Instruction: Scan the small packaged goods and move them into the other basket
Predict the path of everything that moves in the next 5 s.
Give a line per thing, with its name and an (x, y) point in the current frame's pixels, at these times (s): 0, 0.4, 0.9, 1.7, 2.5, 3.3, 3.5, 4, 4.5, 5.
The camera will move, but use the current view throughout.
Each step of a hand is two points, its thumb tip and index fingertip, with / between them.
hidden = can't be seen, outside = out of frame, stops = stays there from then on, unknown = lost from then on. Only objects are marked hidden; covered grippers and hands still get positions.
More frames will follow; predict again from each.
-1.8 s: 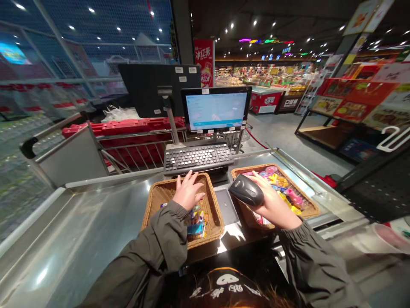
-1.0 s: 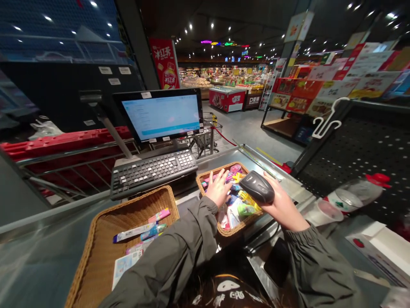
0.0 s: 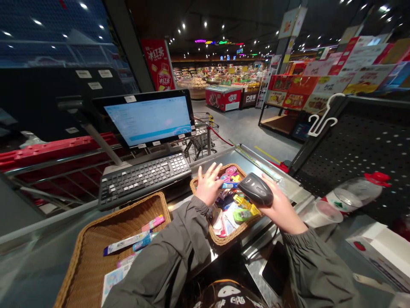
black barcode scanner: (256, 190) (226, 193) (184, 212) (172, 219) (168, 222) (183, 222) (201, 215) (253, 200) (281, 198) (280, 198)
small blue candy pack: (230, 186) (195, 178) (165, 190) (155, 193) (157, 216) (167, 228) (165, 229) (163, 229) stops
yellow candy pack: (235, 179) (235, 179) (235, 179) (235, 179) (235, 179) (235, 179) (235, 179) (235, 179) (235, 179) (243, 184)
left hand: (222, 187)/(224, 184) (181, 186)/(182, 182) (137, 206)/(140, 201) (126, 211)/(129, 206) (140, 231)/(139, 230) (161, 242)/(158, 234) (166, 236)/(160, 231) (215, 216)/(218, 202) (240, 197)/(241, 200) (235, 190)/(239, 192)
right hand: (254, 201)/(254, 180) (228, 205)/(224, 182) (191, 223)/(178, 205) (181, 230)/(166, 209) (177, 234)/(163, 219) (191, 234)/(178, 214) (206, 228)/(197, 204) (252, 213)/(251, 189) (278, 210)/(280, 186) (277, 209)/(279, 187)

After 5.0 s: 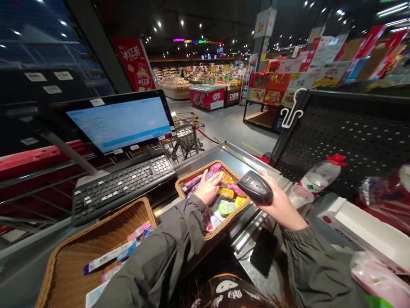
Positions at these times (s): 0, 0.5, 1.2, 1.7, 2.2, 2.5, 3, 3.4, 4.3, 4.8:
black barcode scanner: (256, 187) (230, 191) (179, 213) (170, 217) (162, 219) (158, 221) (155, 225) (169, 216) (229, 180) (224, 177)
yellow candy pack: (225, 180) (195, 184) (145, 198) (127, 207) (110, 224) (106, 244) (126, 273) (128, 277) stops
left hand: (218, 186)/(222, 188) (186, 189)/(185, 188) (136, 206)/(136, 205) (122, 212)/(120, 212) (108, 229)/(106, 230) (104, 248)/(104, 249) (125, 272)/(129, 262) (125, 276)/(128, 267) (200, 190)/(198, 187) (197, 184)/(195, 188)
right hand: (254, 198)/(254, 177) (231, 203)/(227, 179) (186, 222)/(171, 205) (178, 226)/(164, 213) (172, 228)/(155, 213) (167, 232)/(152, 216) (165, 236)/(148, 222) (177, 228)/(164, 210) (225, 191)/(226, 170) (224, 188)/(222, 169)

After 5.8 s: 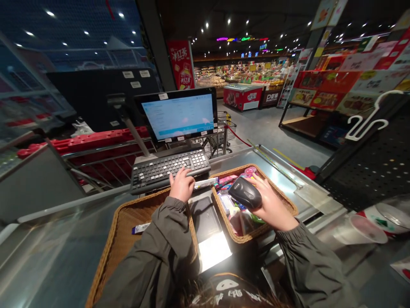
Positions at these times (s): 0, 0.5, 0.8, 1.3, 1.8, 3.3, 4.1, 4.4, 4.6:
black barcode scanner: (245, 193) (228, 196) (222, 198) (215, 203) (211, 207) (203, 214) (283, 198) (294, 199) (294, 197)
long white and blue stick packet: (206, 183) (196, 178) (184, 178) (175, 181) (168, 191) (151, 229) stops
left hand: (193, 183)/(195, 186) (170, 184)/(174, 187) (157, 187)/(161, 189) (145, 193)/(151, 195) (140, 203)/(145, 205) (142, 237)/(148, 227) (241, 191)/(239, 183) (245, 180)/(245, 178) (243, 175)/(243, 179)
right hand: (248, 204)/(242, 186) (233, 206)/(226, 191) (227, 208)/(219, 193) (220, 215)/(211, 199) (217, 219)/(206, 200) (210, 227)/(200, 208) (283, 210)/(282, 185) (293, 210)/(293, 185) (293, 207)/(292, 185)

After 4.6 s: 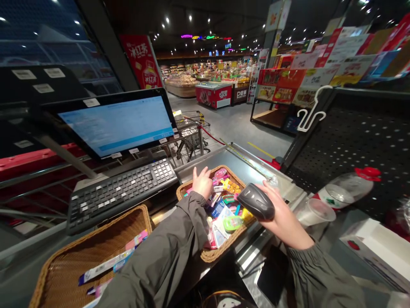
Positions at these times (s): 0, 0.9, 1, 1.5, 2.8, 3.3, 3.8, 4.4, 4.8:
black barcode scanner: (256, 202) (203, 223) (194, 226) (154, 254) (131, 264) (121, 275) (120, 275) (124, 270) (159, 251)
long pink candy stick: (192, 189) (165, 201) (158, 204) (109, 236) (67, 268) (84, 282) (96, 281) (91, 281) (91, 281)
left hand: (211, 183)/(213, 186) (136, 214)/(140, 211) (127, 221)/(131, 217) (67, 262)/(79, 253) (36, 294)/(46, 286) (56, 298)/(65, 294) (78, 287)/(82, 293) (78, 285)/(89, 284) (94, 275)/(101, 268)
right hand: (256, 213)/(253, 190) (210, 234)/(198, 213) (202, 238)/(189, 217) (166, 262)/(147, 245) (142, 280)/(125, 260) (133, 291)/(116, 270) (132, 290)/(116, 272) (136, 288)/(120, 267) (169, 266)/(153, 243)

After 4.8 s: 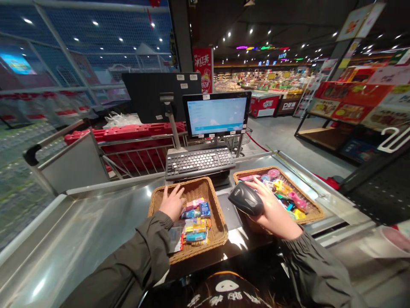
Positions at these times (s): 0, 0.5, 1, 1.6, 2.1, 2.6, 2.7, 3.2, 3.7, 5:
black barcode scanner: (246, 198) (286, 190) (304, 188) (312, 189) (312, 190) (295, 188) (292, 189) (286, 192) (266, 195) (242, 201)
long white and blue stick packet: hidden hidden hidden (266, 184) (269, 182) (264, 167) (262, 168) (257, 169) (238, 171) (194, 192)
left hand: (183, 206)/(186, 204) (230, 192)/(231, 187) (262, 184)/(262, 183) (267, 179)/(264, 182) (265, 174)/(264, 179) (251, 164)/(251, 169) (250, 164)/(249, 170) (243, 166)/(243, 171) (222, 171)/(223, 176) (173, 195)/(177, 199)
right hand: (252, 210)/(242, 192) (290, 202)/(284, 180) (305, 199)/(301, 179) (310, 196)/(308, 181) (312, 199)/(311, 180) (299, 198)/(296, 179) (297, 198)/(292, 180) (293, 202)/(284, 184) (271, 204)/(262, 186) (249, 212)/(238, 195)

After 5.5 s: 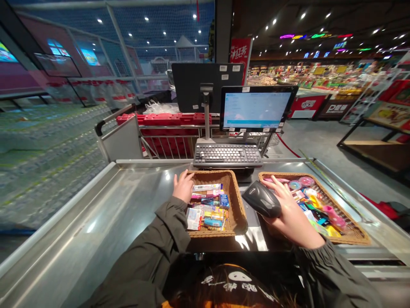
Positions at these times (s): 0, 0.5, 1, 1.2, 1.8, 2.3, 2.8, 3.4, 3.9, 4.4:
black barcode scanner: (261, 198) (256, 199) (278, 201) (304, 204) (368, 221) (370, 219) (372, 220) (337, 210) (289, 196) (258, 196)
long white and blue stick packet: (208, 187) (205, 201) (207, 200) (207, 200) stops
flat pink and white barcoded packet: hidden hidden hidden hidden (304, 193) (304, 192) (306, 192) (292, 181) (250, 174) (226, 176)
left hand: (192, 185)/(194, 191) (193, 196)/(196, 198) (221, 194)/(222, 192) (244, 194)/(244, 190) (303, 199)/(297, 191) (301, 197)/(298, 191) (296, 193)/(297, 187) (276, 184)/(276, 178) (238, 179)/(237, 172) (216, 183)/(216, 176)
right hand: (266, 211)/(257, 193) (261, 212)/(253, 195) (282, 212)/(277, 190) (305, 216)/(303, 193) (365, 232)/(366, 208) (372, 232)/(369, 207) (370, 232)/(373, 205) (339, 222)/(335, 199) (293, 209)/(286, 187) (265, 209)/(254, 191)

